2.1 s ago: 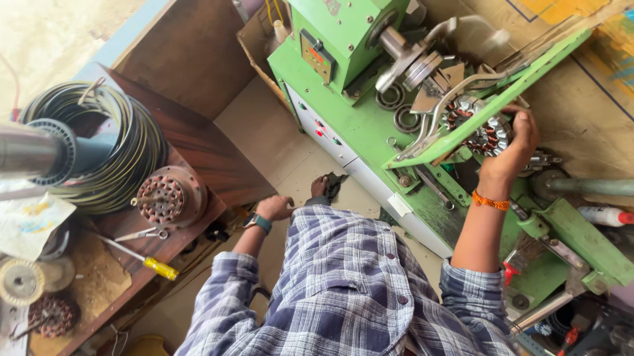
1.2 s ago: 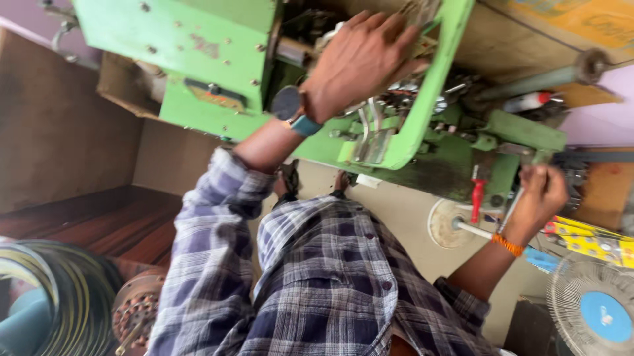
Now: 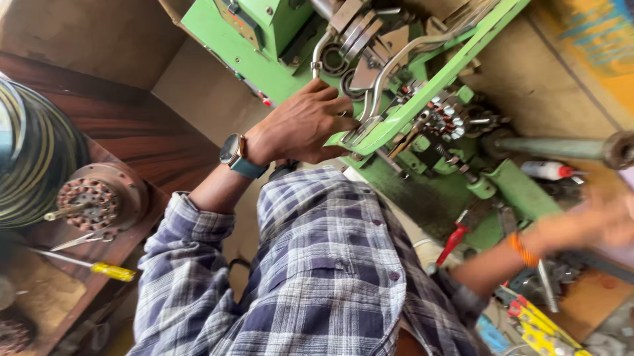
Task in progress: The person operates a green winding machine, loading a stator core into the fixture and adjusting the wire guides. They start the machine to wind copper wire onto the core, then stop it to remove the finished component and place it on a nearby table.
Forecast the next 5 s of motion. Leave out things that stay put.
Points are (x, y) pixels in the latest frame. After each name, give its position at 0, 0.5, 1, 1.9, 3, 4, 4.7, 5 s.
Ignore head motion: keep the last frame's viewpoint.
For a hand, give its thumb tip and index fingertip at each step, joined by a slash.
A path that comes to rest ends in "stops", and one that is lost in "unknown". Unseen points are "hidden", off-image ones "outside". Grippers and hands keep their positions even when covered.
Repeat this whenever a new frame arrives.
stator core with copper windings: (438, 114) (443, 116) (464, 114) (464, 119) (441, 115) (445, 104) (445, 104) (435, 100)
curved metal winding flyer arm: (320, 47) (329, 64) (342, 69) (349, 81) (341, 83) (342, 78) (354, 83) (351, 78)
chrome lever handle: (545, 282) hidden hidden hidden hidden (509, 269) (507, 257) (505, 250)
left hand: (344, 155)/(350, 129) (343, 154)/(349, 130) (340, 133)/(345, 124) (410, 106)/(414, 84) (342, 90)/(360, 92) (314, 79)/(338, 96) (362, 59)/(364, 60) (383, 13)/(392, 8)
right hand: outside (424, 113)/(445, 83) (426, 104)/(448, 87) (434, 109)/(455, 93) (420, 104)/(445, 87) (524, 301)/(496, 294) (535, 176)/(542, 173) (420, 86)/(432, 66)

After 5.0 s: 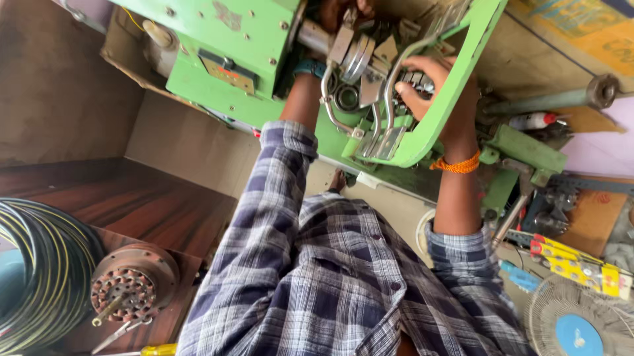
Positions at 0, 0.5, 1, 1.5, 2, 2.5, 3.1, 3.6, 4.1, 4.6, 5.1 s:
stator core with copper windings: (418, 87) (417, 84) (417, 78) (418, 84) (421, 76) (422, 85) (405, 80) (411, 51) (409, 49) (409, 50) (410, 45)
curved metal winding flyer arm: (327, 81) (347, 32) stops
left hand: (339, 6)/outside (290, 112)/(305, 132) (207, 129)/(207, 121) (214, 124)/(208, 116) (273, 173)/(258, 158) (274, 172)/(273, 166) (275, 171)/(275, 170) (272, 162)/(266, 164) (276, 171)/(277, 168) (267, 178)/(260, 176) (269, 213)/(270, 191)
right hand: (405, 82)/(411, 60) (407, 86)/(414, 70) (407, 87)/(408, 70) (412, 86)/(419, 71) (415, 84)/(422, 65) (474, 68)/(464, 66) (458, 60)/(441, 63) (457, 34)/(437, 38) (461, 37)/(439, 40) (459, 37)/(437, 42) (456, 29)/(437, 32)

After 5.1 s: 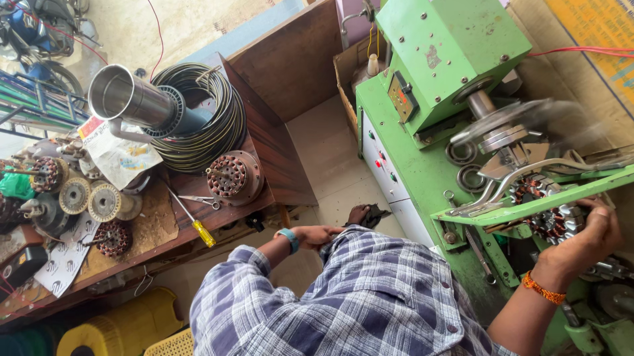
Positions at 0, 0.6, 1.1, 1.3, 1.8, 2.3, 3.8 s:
stator core with copper windings: (548, 208) (544, 229) (555, 224) (550, 224) (548, 226) (551, 226) (563, 225)
left hand: (333, 241)/(348, 230) (356, 244)/(361, 239) (391, 208)/(391, 202) (392, 206)/(391, 201) (390, 202)/(385, 200) stops
right hand: (598, 212)/(579, 204) (596, 232)/(581, 224) (597, 230)/(570, 224) (597, 231)/(571, 226) (602, 240)/(597, 231) (603, 239)/(602, 231) (619, 238)/(596, 228)

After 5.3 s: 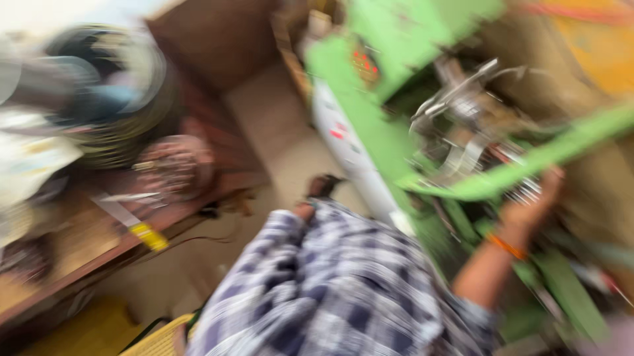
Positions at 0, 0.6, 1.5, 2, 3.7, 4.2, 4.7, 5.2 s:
stator core with copper windings: (513, 176) (479, 159) (475, 169) (478, 172) (478, 172) (483, 168) (494, 168) (492, 173)
curved metal winding flyer arm: (441, 104) (441, 104) (441, 104) (441, 104) (421, 90) (404, 96) (408, 100) (403, 106)
left hand: (340, 167)/(340, 165) (331, 158)/(331, 157) (334, 164)/(333, 160) (323, 136)/(331, 127) (413, 187)/(420, 160) (409, 183)/(416, 158) (406, 183)/(416, 157) (404, 182)/(414, 156)
right hand: (550, 168)/(544, 158) (524, 161)/(516, 154) (530, 170)/(526, 162) (618, 317)/(609, 305) unknown

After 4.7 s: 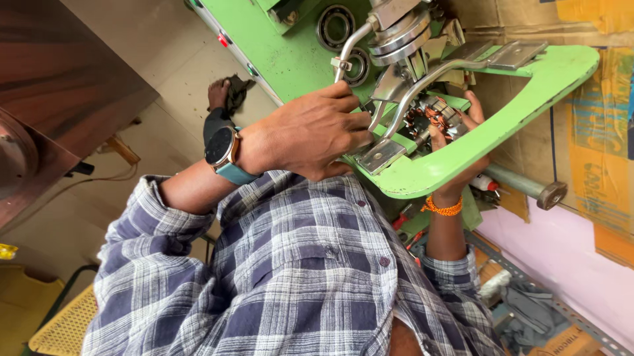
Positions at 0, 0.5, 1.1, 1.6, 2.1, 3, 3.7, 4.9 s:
stator core with copper windings: (436, 117) (433, 124) (438, 116) (431, 110) (434, 112) (444, 118) (450, 129) (430, 123)
curved metal winding flyer arm: (350, 44) (340, 49) (341, 45) (341, 45) (341, 45) (341, 45) (341, 45) (340, 64)
left hand: (345, 176)/(357, 140) (341, 170)/(353, 133) (384, 89)/(398, 75) (399, 96)/(407, 71) (396, 92)/(397, 77) (392, 106)/(394, 89) (385, 106)/(394, 81) (328, 172)/(355, 157)
right hand: (430, 125)/(454, 107) (424, 126)/(451, 111) (434, 126)/(464, 107) (426, 122)/(457, 105) (434, 122)/(465, 103) (440, 123)/(469, 108) (442, 135)/(475, 121) unknown

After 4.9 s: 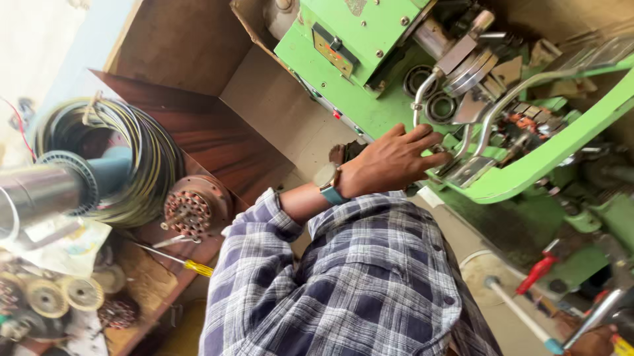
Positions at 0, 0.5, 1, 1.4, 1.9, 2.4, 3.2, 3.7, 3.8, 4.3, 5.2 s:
stator core with copper windings: (530, 121) (530, 121) (530, 121) (519, 125) (515, 130) (528, 123) (516, 134) (518, 138) (517, 140) (504, 144) (505, 137)
curved metal winding flyer arm: (424, 89) (422, 75) (422, 83) (427, 78) stops
chrome lever handle: hidden (583, 311) (554, 310) stops
left hand: (427, 176)/(450, 159) (418, 160)/(439, 148) (423, 154)/(444, 130) (420, 149)/(440, 127) (425, 148)/(444, 122) (316, 138)/(328, 132) (342, 177)/(340, 172) (343, 181)/(343, 178) (348, 182)/(347, 177) stops

